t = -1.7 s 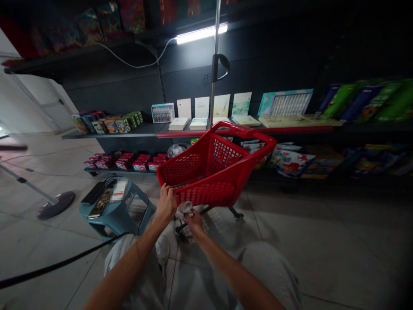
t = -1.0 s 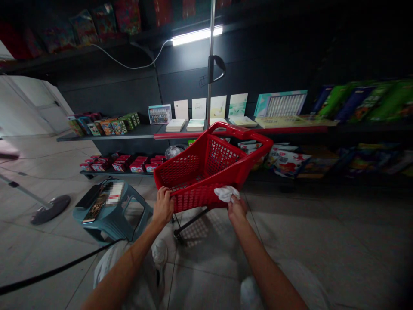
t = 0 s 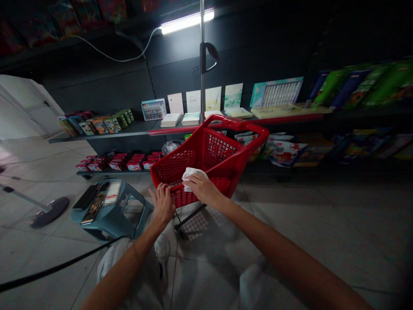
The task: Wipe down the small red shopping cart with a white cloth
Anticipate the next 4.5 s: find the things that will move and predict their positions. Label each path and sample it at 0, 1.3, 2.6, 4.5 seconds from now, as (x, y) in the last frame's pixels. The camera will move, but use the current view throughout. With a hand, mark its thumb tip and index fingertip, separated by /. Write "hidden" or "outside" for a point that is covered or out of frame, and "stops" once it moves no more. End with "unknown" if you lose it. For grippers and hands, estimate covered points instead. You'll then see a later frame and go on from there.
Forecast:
small red shopping cart: (206, 168) (197, 169) (195, 167) (195, 166)
white cloth: (192, 177) (223, 157) (227, 169) hidden
left hand: (173, 197)/(173, 188) (167, 192)/(166, 180) (172, 185)/(165, 172) (169, 184)/(165, 173)
right hand: (190, 187)/(182, 185) (225, 160)/(218, 155) (226, 169)/(228, 165) unknown

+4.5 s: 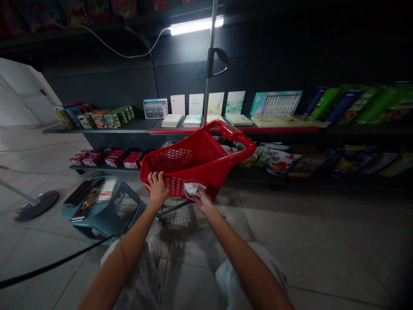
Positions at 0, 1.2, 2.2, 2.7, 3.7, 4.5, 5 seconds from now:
small red shopping cart: (194, 168) (194, 170) (194, 171) (193, 177) (180, 171) (180, 169) (180, 168)
white cloth: hidden (237, 165) (231, 157) (226, 167) (193, 183) (219, 173) (226, 145)
left hand: (167, 184)/(163, 173) (169, 181)/(164, 178) (170, 177)/(166, 176) (176, 183)/(170, 174) (198, 199)/(181, 178) (183, 195)/(166, 174) (183, 195)/(166, 174)

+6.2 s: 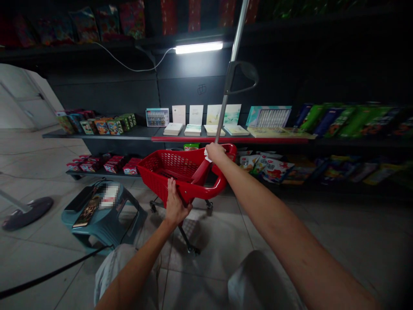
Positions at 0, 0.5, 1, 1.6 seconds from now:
white cloth: (207, 155) (200, 162) (190, 167) (187, 177)
right hand: (209, 153)/(210, 150) (200, 165)/(199, 159) (189, 169)/(191, 163) (181, 174)/(184, 177)

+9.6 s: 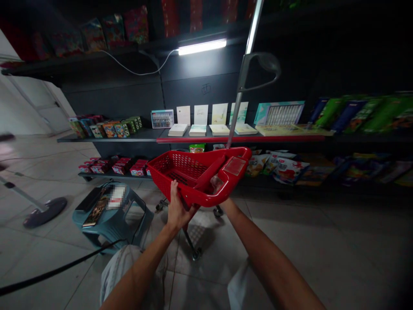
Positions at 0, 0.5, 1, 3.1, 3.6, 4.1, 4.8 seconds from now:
white cloth: hidden hidden (215, 185) (219, 175) (239, 169) (234, 173) (221, 175)

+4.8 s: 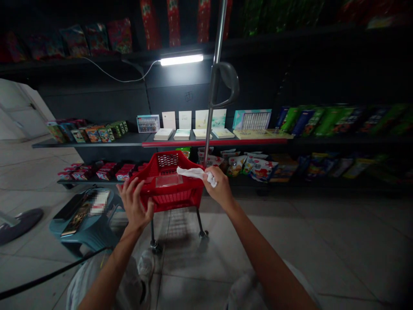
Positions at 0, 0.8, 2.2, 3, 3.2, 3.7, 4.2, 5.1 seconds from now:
white cloth: (196, 175) (233, 154) (176, 169) (163, 147) (166, 171) (151, 178) (186, 169) (192, 181)
left hand: (152, 197)/(142, 181) (160, 180)/(161, 175) (159, 186)/(162, 179) (149, 182)/(154, 188) (146, 181)/(151, 188) (152, 183)/(151, 188) (141, 178)/(145, 185) (135, 176)/(142, 181)
right hand: (205, 175)/(204, 176) (235, 158)/(231, 155) (182, 177)/(182, 173) (165, 159)/(170, 147) (166, 179)/(169, 168) (157, 195)/(152, 189) (190, 180)/(185, 174) (194, 176)/(189, 176)

